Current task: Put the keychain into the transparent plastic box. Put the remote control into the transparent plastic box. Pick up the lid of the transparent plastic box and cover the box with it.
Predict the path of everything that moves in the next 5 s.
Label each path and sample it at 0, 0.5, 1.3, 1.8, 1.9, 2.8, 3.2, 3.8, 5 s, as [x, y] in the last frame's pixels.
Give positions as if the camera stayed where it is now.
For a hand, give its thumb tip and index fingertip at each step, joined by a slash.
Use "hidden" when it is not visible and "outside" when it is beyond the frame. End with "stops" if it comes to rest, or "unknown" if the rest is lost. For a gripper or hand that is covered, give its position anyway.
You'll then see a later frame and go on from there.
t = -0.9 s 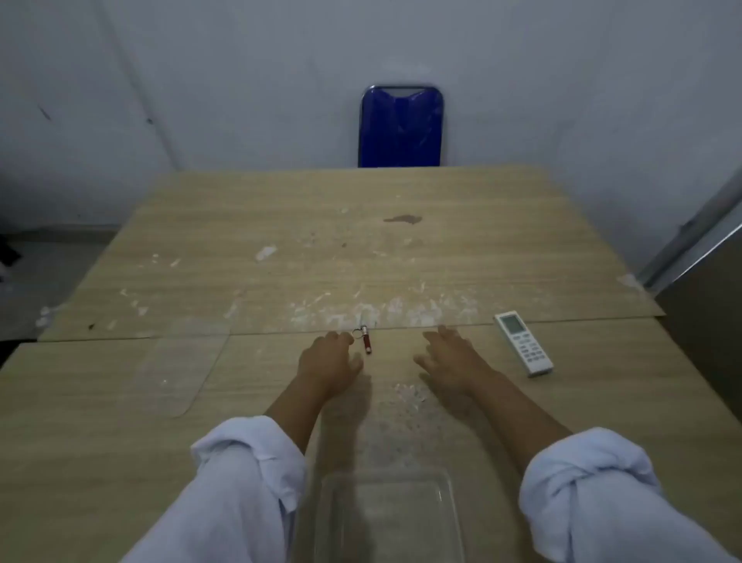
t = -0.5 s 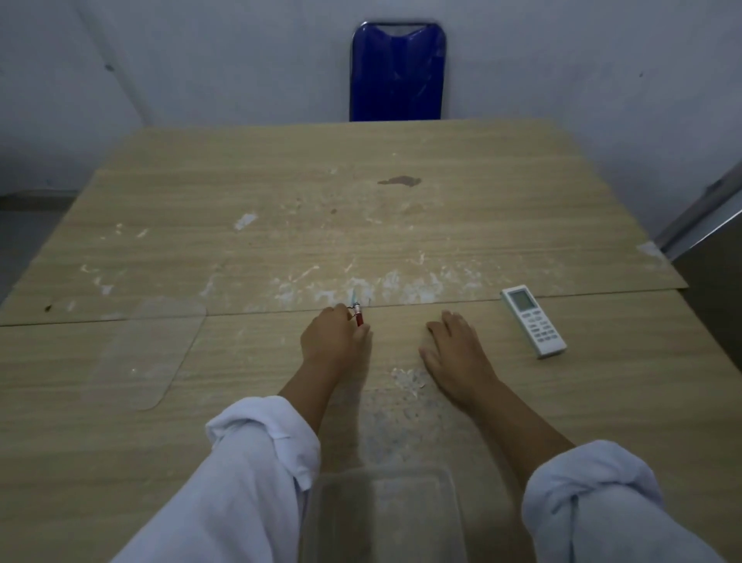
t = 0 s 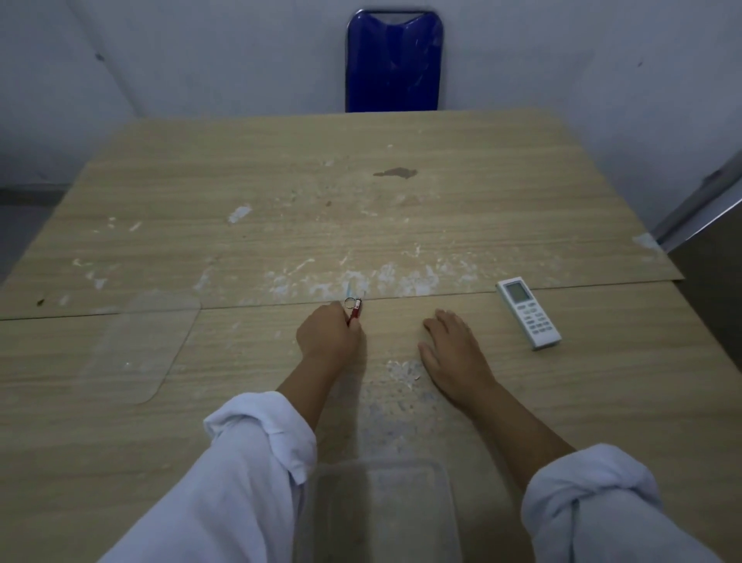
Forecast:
red keychain: [355, 311] [371, 371] [382, 482] stops
white remote control: [529, 312] [529, 312] [529, 312] [529, 312] [527, 310] [427, 409] [381, 528] [381, 549] [381, 549]
transparent plastic lid: [139, 347] [139, 347] [139, 347] [139, 347] [139, 347] [139, 347] [139, 347] [139, 347] [184, 341]
left hand: [352, 316]/[343, 323] [362, 388]/[357, 391] [373, 486]/[358, 469] [323, 408]/[315, 391] [313, 411]/[308, 384] [307, 462]/[299, 439] [296, 510]/[296, 510] [270, 497]/[276, 498] [154, 373]/[120, 354]
right hand: [425, 343]/[427, 324] [425, 409]/[421, 408] [433, 458]/[436, 469] [501, 356]/[499, 338] [511, 343]/[516, 324] [451, 447]/[435, 411] [422, 543]/[387, 515] [381, 501]/[373, 486] [356, 411]/[367, 358]

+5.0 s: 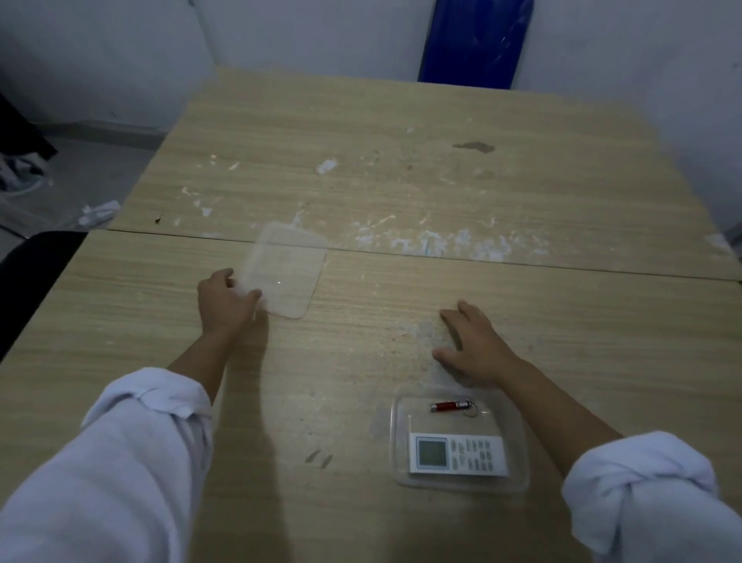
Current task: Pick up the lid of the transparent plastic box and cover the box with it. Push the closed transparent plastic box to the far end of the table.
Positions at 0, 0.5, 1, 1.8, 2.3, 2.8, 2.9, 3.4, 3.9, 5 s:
red keychain: [451, 406] [451, 406] [451, 406] [451, 406] [451, 406] [451, 406] [451, 406] [451, 406] [451, 406] [652, 289]
white remote control: [458, 455] [458, 455] [458, 455] [458, 455] [458, 455] [458, 455] [458, 455] [458, 455] [458, 455] [680, 319]
transparent plastic box: [459, 440] [459, 440] [459, 440] [459, 440] [459, 440] [459, 440] [459, 440] [459, 440] [454, 439] [671, 308]
transparent plastic lid: [282, 270] [407, 298] [465, 367] [457, 436] [456, 433] [457, 433] [456, 435] [456, 432] [455, 432] [669, 303]
left hand: [260, 293]/[231, 272] [356, 308]/[370, 286] [427, 409]/[426, 358] [391, 436]/[386, 413] [392, 432]/[385, 411] [447, 430]/[433, 376] [445, 430]/[432, 378] [443, 428]/[429, 376] [417, 416]/[387, 375] [639, 303]/[612, 288]
right hand: [434, 349]/[444, 308] [479, 299]/[474, 289] [530, 363]/[531, 358] [526, 447]/[529, 432] [526, 448]/[528, 446] [463, 439]/[480, 384] [467, 443]/[481, 386] [465, 439]/[487, 385] [485, 426]/[516, 386] [738, 320]/[713, 308]

